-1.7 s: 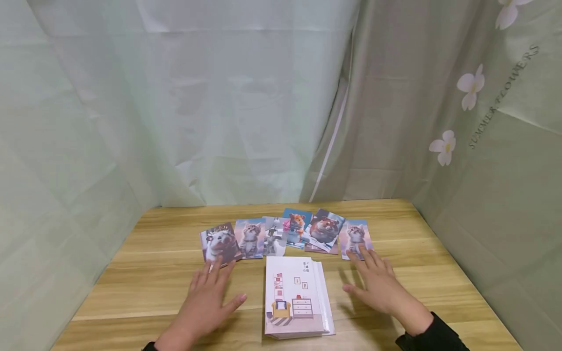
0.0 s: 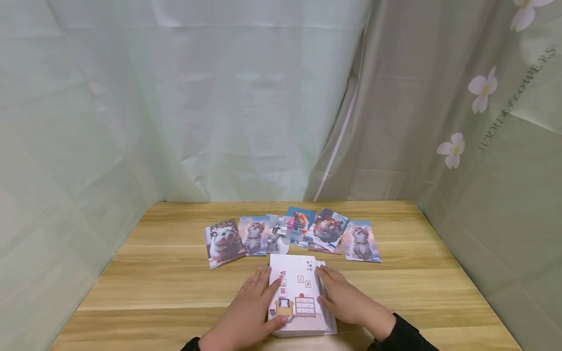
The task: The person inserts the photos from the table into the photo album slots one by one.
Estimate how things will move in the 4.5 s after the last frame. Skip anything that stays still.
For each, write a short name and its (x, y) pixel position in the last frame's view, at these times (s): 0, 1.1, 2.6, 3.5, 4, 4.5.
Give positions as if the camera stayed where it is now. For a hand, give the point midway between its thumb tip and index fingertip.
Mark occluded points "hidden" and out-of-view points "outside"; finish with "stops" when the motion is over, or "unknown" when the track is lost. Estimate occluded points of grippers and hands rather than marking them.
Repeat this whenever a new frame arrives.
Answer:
white photo album with illustrated cover: (300, 293) (300, 293) (299, 292) (297, 292) (295, 292) (284, 291)
left hand: (275, 298) (281, 310) (290, 304) (277, 288) (257, 288) (228, 288)

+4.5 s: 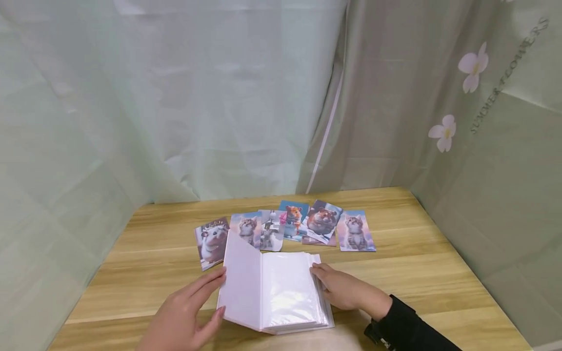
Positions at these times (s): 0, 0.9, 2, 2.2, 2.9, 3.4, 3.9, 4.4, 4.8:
left hand: (217, 293) (204, 298) (216, 312) (218, 314) (218, 318) (230, 314) (258, 309) (263, 313) (266, 311)

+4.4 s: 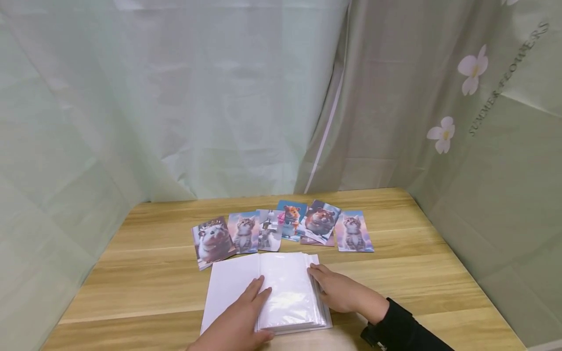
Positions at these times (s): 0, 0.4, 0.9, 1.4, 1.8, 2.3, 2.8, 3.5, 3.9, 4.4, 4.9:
right hand: (303, 282) (303, 282) (304, 281) (317, 253) (334, 227) (344, 209) (347, 210) (342, 217) (341, 217) (347, 217) (358, 211)

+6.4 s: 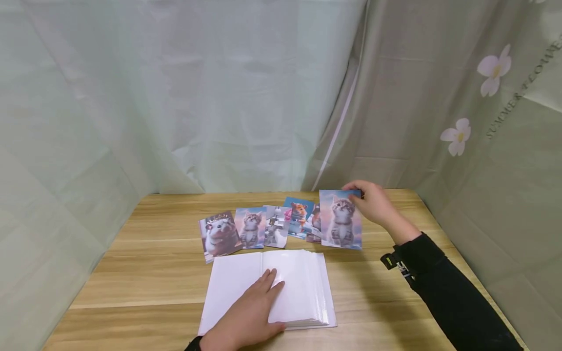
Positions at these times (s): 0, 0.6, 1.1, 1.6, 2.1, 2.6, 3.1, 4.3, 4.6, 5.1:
kitten photo with pink and blue sky: (341, 219) (310, 216) (297, 211) (287, 217) (285, 219) (283, 223) (287, 227) stops
right hand: (337, 194) (314, 192) (306, 196) (296, 205) (295, 208) (294, 210) (296, 211) (292, 210) (289, 209) (286, 206)

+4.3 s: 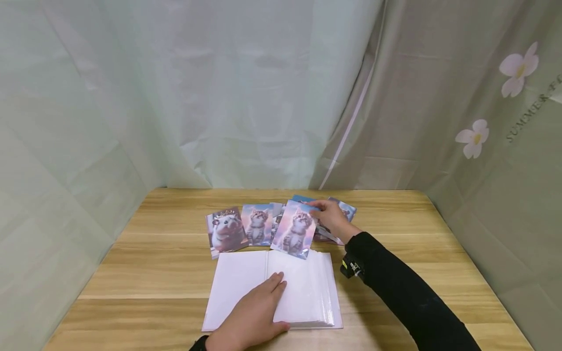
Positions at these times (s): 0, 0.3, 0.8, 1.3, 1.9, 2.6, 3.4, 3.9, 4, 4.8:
kitten photo with pink and blue sky: (295, 229) (294, 229) (293, 227) (292, 229) (291, 235) (291, 243) (291, 255) (292, 262) (292, 263) (292, 268)
right hand: (299, 209) (296, 207) (293, 204) (290, 205) (286, 212) (284, 219) (285, 229) (285, 237) stops

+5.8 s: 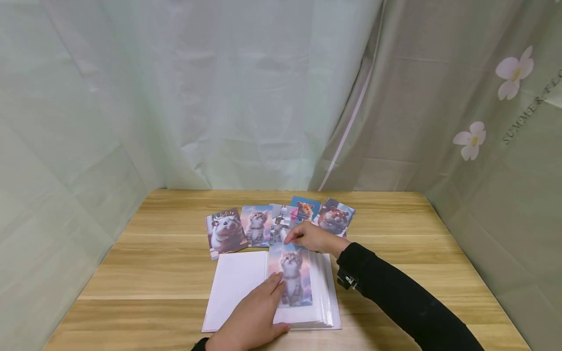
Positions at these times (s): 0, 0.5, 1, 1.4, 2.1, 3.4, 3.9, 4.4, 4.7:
kitten photo with pink and blue sky: (291, 275) (290, 279) (291, 282) (291, 285) (291, 286) (269, 267) hidden hidden hidden
left hand: (277, 306) (278, 306) (278, 307) (278, 306) (279, 305) (255, 290) (226, 285) (215, 288) (214, 295)
right hand: (279, 244) (278, 248) (278, 250) (277, 253) (280, 251) (300, 233) (306, 234) (309, 235) (314, 233)

